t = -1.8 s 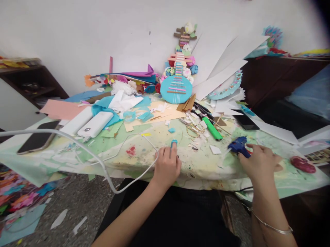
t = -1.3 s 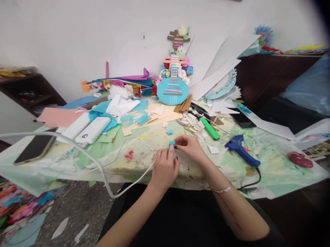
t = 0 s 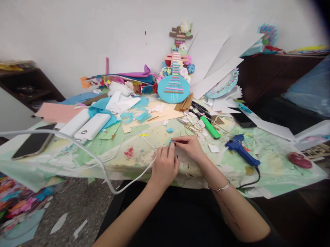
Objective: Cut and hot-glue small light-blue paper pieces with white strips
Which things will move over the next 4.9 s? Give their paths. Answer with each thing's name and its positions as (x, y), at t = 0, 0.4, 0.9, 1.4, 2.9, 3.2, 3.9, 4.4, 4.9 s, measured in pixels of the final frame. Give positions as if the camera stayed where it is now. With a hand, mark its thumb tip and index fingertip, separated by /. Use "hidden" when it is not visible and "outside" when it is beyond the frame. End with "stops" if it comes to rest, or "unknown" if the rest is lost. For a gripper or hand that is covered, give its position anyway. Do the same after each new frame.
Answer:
small folded light-blue paper piece: (172, 143) (172, 143) (173, 142) (173, 143) (174, 142) (174, 143) (173, 143) (175, 134) (168, 137)
left hand: (174, 157)/(174, 142) (175, 157)/(174, 142) (174, 155)/(175, 142) (172, 144)/(173, 141) (173, 142)/(172, 140) (172, 143)/(172, 141) (169, 144)/(174, 140) (161, 142)/(161, 142) (157, 138)/(158, 142)
right hand: (174, 143)/(172, 140) (174, 143)/(171, 140) (174, 143)/(173, 136) (174, 143)/(173, 138) (178, 144)/(176, 141) (176, 143)/(176, 141) (175, 142)/(177, 139) (176, 134)/(171, 134) (169, 136)/(163, 132)

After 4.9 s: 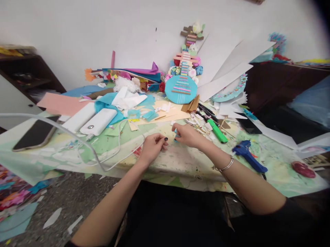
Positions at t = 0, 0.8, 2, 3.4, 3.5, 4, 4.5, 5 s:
small folded light-blue paper piece: (176, 138) (181, 136) (187, 116) (186, 119) (186, 119) (183, 122) (182, 122) (188, 116)
left hand: (167, 138)/(167, 143) (168, 140)/(164, 143) (192, 121)/(185, 124) (184, 118)/(184, 113) (183, 119)/(183, 116) (183, 118)/(181, 118) (181, 118)/(176, 120) (183, 116)/(176, 118)
right hand: (178, 138)/(172, 132) (183, 134)/(187, 127) (191, 116)/(193, 112) (190, 121)/(192, 115) (189, 122)/(192, 115) (187, 123)/(190, 116) (187, 123)/(188, 116) (192, 117)/(191, 113)

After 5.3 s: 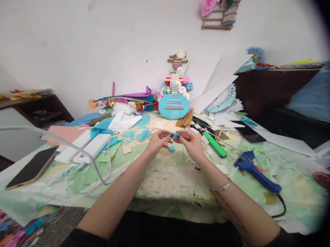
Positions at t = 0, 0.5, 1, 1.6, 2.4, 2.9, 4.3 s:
left hand: (175, 135)/(171, 135) (175, 138)/(174, 137) (168, 138)/(168, 135) (165, 131)/(161, 131) (168, 132)/(162, 137) (167, 131)/(164, 132) (166, 136)/(164, 132)
right hand: (176, 136)/(176, 133) (175, 138)/(174, 135) (176, 137)/(176, 134) (178, 136)/(177, 133) (175, 139)/(179, 131) (175, 139)/(181, 125) (178, 140)/(177, 131)

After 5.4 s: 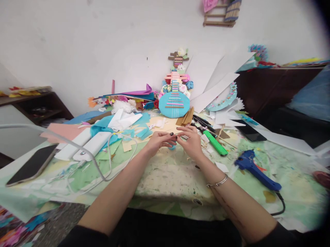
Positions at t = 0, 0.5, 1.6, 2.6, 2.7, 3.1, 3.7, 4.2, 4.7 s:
small folded light-blue paper piece: (175, 138) (191, 127) (170, 131) stops
light-blue paper sheet: (144, 133) (144, 133) (144, 133) (145, 132) (147, 129) (162, 138) (165, 147) (166, 148) (164, 143)
small white paper rectangle: hidden hidden (168, 137) (175, 132) (177, 132) (176, 136) hidden hidden hidden
left hand: (175, 135)/(177, 137) (164, 130)/(164, 128) (170, 141)/(167, 144) (148, 128)/(147, 130) (150, 124)/(150, 126) (161, 128)/(160, 128) (164, 127)/(162, 135) (166, 132)/(162, 136) (165, 131)/(161, 134)
right hand: (178, 136)/(176, 139) (192, 126)/(191, 134) (176, 132)/(171, 130) (175, 126)/(170, 129) (177, 126)/(172, 130) (172, 124)/(168, 133) (162, 141)/(161, 141) (162, 141)/(163, 144) (162, 140)/(164, 143)

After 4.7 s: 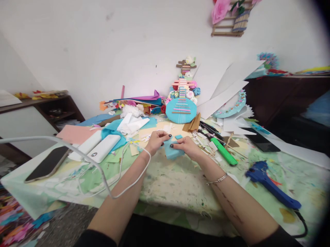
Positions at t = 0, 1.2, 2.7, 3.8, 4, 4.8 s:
light-blue paper sheet: (173, 150) (174, 151) (178, 143) (175, 139) (178, 137) (179, 150)
left hand: (173, 137)/(169, 140) (178, 139)/(168, 146) (174, 133)/(175, 138) (173, 142)/(173, 134) (169, 141)/(170, 134) (164, 141)/(165, 136)
right hand: (170, 146)/(172, 149) (169, 148)/(171, 151) (180, 131)/(178, 137) (182, 133)/(181, 141) (178, 138)/(178, 140) (181, 149)/(181, 147)

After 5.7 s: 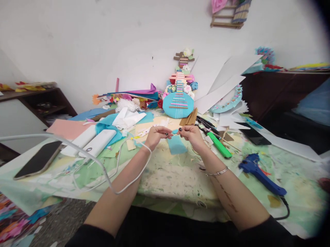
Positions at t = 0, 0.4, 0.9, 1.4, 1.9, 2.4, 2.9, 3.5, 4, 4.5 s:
thin light-blue paper strip: (175, 132) (175, 132) (174, 133) (167, 132) (173, 133) (172, 133) (164, 133) (168, 131) stops
small white paper rectangle: hidden hidden (184, 137) (188, 134) (186, 136) (185, 136) (182, 143) (179, 150) (176, 149) (174, 152)
left hand: (170, 135)/(172, 132) (174, 132)/(174, 131) (170, 134)/(172, 134) (156, 124)/(158, 126) (171, 129)/(170, 135) (169, 128)/(168, 133) (151, 130)/(156, 131) (162, 137)/(170, 135) (160, 139)/(166, 142) (159, 140)/(169, 140)
right hand: (178, 129)/(179, 134) (178, 131)/(178, 136) (177, 130)/(174, 135) (182, 126)/(176, 130) (179, 127)/(173, 131) (180, 127)/(173, 131) (181, 142)/(173, 134) (189, 150)/(176, 146) (179, 151)/(173, 148) (177, 153)/(172, 152)

